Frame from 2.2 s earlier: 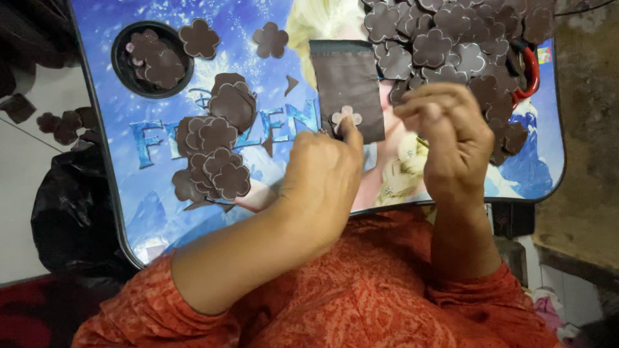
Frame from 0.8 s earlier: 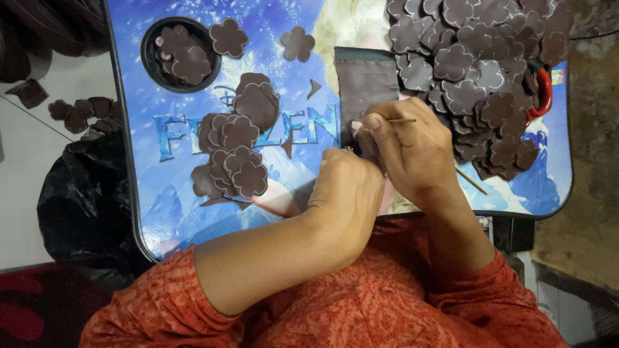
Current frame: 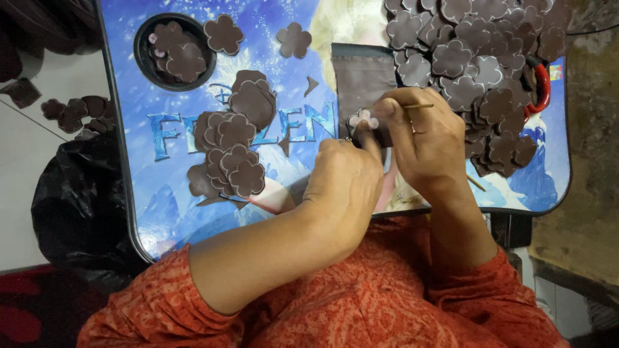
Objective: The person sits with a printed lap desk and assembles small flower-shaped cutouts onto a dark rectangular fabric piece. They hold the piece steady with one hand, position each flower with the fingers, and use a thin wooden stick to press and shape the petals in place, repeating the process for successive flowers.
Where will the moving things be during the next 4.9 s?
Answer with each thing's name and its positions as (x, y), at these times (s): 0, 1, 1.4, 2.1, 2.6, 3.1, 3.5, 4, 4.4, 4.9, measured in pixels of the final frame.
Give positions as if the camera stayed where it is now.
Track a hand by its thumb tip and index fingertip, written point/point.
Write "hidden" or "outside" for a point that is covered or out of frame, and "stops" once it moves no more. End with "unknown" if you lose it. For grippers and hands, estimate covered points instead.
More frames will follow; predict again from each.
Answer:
thin golden stick: (408, 107) (421, 128) (417, 128) (417, 135) (408, 135) (397, 140) (440, 131) (395, 129) (386, 132) (400, 134)
left hand: (354, 174)/(360, 125) (353, 161)/(362, 124) (356, 155)/(358, 140) (361, 123)/(356, 123) (361, 128)/(357, 118) (357, 128)/(354, 118) (356, 130)/(356, 117) (336, 134)/(350, 116) (345, 121)/(353, 114) (353, 118)/(356, 111)
right hand: (388, 100)/(387, 105) (398, 121)/(400, 126) (395, 123)/(397, 129) (394, 130)/(395, 134) (385, 132)/(386, 134) (374, 136)/(374, 137) (400, 119)/(388, 131) (373, 124)/(372, 129) (366, 129)/(365, 133) (382, 129)/(376, 137)

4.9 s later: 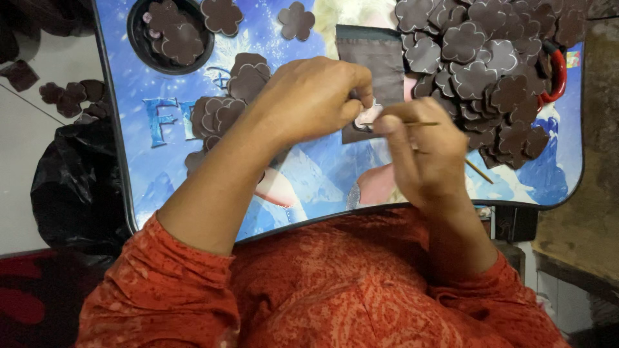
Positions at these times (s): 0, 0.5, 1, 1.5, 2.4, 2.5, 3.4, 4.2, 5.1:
small pink flower template: (368, 114) (361, 84) (346, 27) (348, 20) outside outside (374, 102) (375, 101) (369, 107)
thin golden stick: (411, 124) (401, 112) (393, 101) (342, 122) (239, 165) (242, 165) (428, 91) (405, 97) (409, 105)
brown flower cutout: (365, 121) (365, 121) (363, 105) (490, 63) stops
brown flower cutout: hidden hidden hidden hidden (240, 163) (240, 166) (371, 103) (371, 103) (368, 108)
left hand: (360, 106)/(363, 99) (370, 97)/(362, 75) (359, 32)/(357, 19) (357, 35)/(350, 10) outside outside (375, 95)/(374, 83) (350, 115)/(361, 87) (351, 108)/(361, 88)
right hand: (391, 117)/(385, 126) (428, 105)/(414, 102) (371, 124)/(391, 96) (497, 66)/(514, 56) (250, 177)/(243, 145) (255, 179)/(248, 151) (400, 93)/(404, 71) (391, 95)/(389, 78) (385, 116)/(386, 87)

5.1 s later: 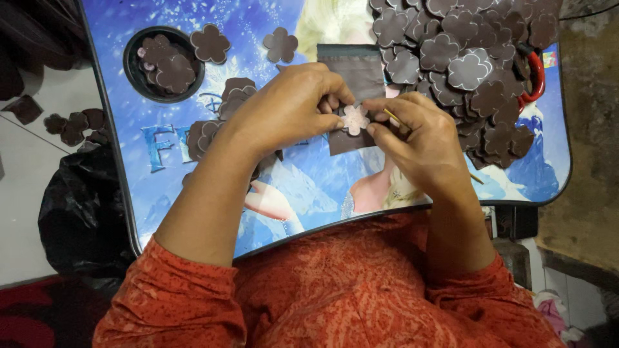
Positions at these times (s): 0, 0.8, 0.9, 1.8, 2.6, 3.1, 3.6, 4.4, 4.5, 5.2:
thin golden stick: (393, 116) (391, 115) (390, 115) (393, 117) (395, 119) (397, 119) (432, 111) (375, 120) (373, 121) (387, 116)
left hand: (337, 122)/(346, 103) (340, 125)/(349, 105) (339, 127)/(350, 104) (340, 121)/(344, 102) (335, 119)/(353, 100) (338, 125)/(355, 114) (327, 164)/(352, 115) (328, 197)/(336, 192) (326, 200)/(335, 193) (331, 194)/(339, 184)
right hand: (371, 128)/(369, 100) (369, 127)/(367, 100) (369, 127)/(368, 99) (369, 126)/(367, 99) (384, 123)/(368, 100) (387, 121)/(372, 99) (440, 87)/(408, 100) (356, 113)/(352, 115) (356, 114)/(352, 116) (365, 106)/(362, 109)

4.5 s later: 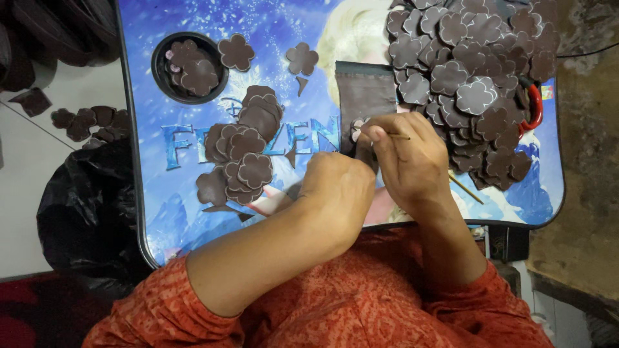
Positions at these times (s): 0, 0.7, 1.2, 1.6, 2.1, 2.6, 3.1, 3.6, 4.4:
thin golden stick: (391, 135) (404, 131) (397, 123) (406, 121) (411, 120) (415, 120) (417, 119) (420, 131) (426, 137)
left hand: (334, 210)/(344, 204) (340, 203)/(349, 194) (340, 203)/(350, 193) (353, 183)/(360, 134) (352, 183)/(359, 151) (353, 174)/(364, 135) (351, 177)/(366, 132) stops
right hand: (375, 127)/(370, 129) (385, 121)/(380, 123) (380, 115)/(376, 120) (389, 110)/(387, 118) (395, 111)/(388, 115) (399, 110)/(394, 115) (401, 110)/(397, 116) (406, 122)/(404, 129) (413, 126)/(407, 133)

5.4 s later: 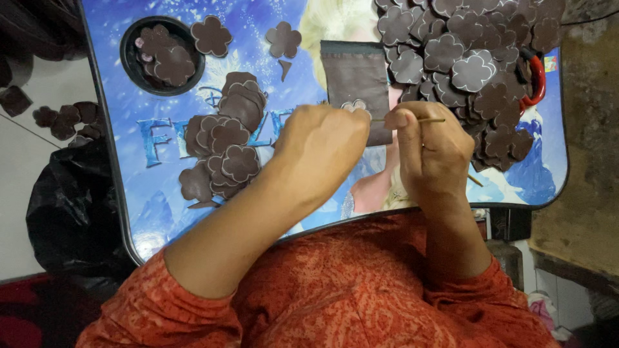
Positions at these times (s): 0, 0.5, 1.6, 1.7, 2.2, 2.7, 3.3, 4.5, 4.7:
small pink flower template: (355, 111) (361, 120) (356, 114) (355, 114) (359, 116) (357, 118) (359, 117) (330, 54) (330, 53)
thin golden stick: (418, 121) (409, 128) (388, 126) (387, 126) (394, 132) (411, 124) (417, 115) (390, 122) (366, 120)
left hand: (348, 132)/(347, 129) (358, 121)/(351, 114) (349, 113)/(349, 106) (351, 112)/(348, 106) (348, 113)/(347, 108) (346, 112)/(346, 107) (347, 113)/(347, 105) (349, 62)/(341, 60) (347, 64)/(344, 56)
right hand: (400, 108)/(394, 119) (387, 120)/(386, 129) (370, 118)/(368, 125) (369, 118)/(367, 126) (375, 123)/(373, 130) (392, 114)/(386, 124) (400, 103)/(392, 108) (379, 123)/(382, 103) (357, 132)/(373, 106)

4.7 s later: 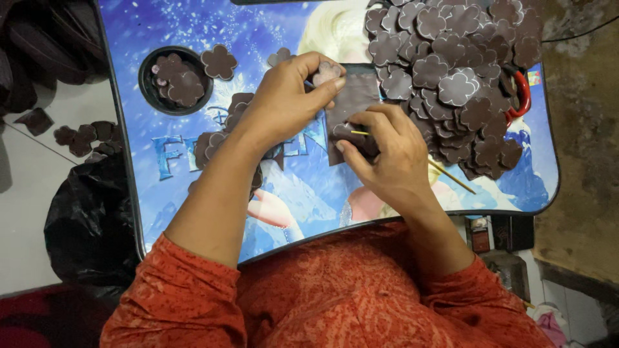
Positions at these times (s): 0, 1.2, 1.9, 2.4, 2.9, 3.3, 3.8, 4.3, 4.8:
small pink flower template: (327, 75) outside (364, 107) (372, 104) (357, 123) (364, 116) (379, 107) (360, 118) (356, 120)
thin golden stick: (361, 133) (257, 182) (388, 143) (409, 114) (391, 125) (396, 119) (423, 115) (388, 132) (384, 134)
brown flower cutout: (348, 135) (458, 84) stops
brown flower cutout: hidden (241, 174) (357, 121) stops
left hand: (342, 84)/(339, 77) outside (361, 101)/(362, 91) (352, 102)/(355, 86) (345, 140)/(343, 100) (350, 144)/(341, 100) (354, 140)/(351, 102) (347, 146)/(351, 103) (341, 144)/(353, 106)
right hand: (353, 144)/(366, 121) (268, 182)/(265, 154) (383, 130)/(378, 112) (384, 112)/(391, 95) (375, 121)/(372, 105) (380, 113)/(374, 98) (395, 100)/(394, 90) (374, 115)/(374, 106) (369, 116)/(369, 108)

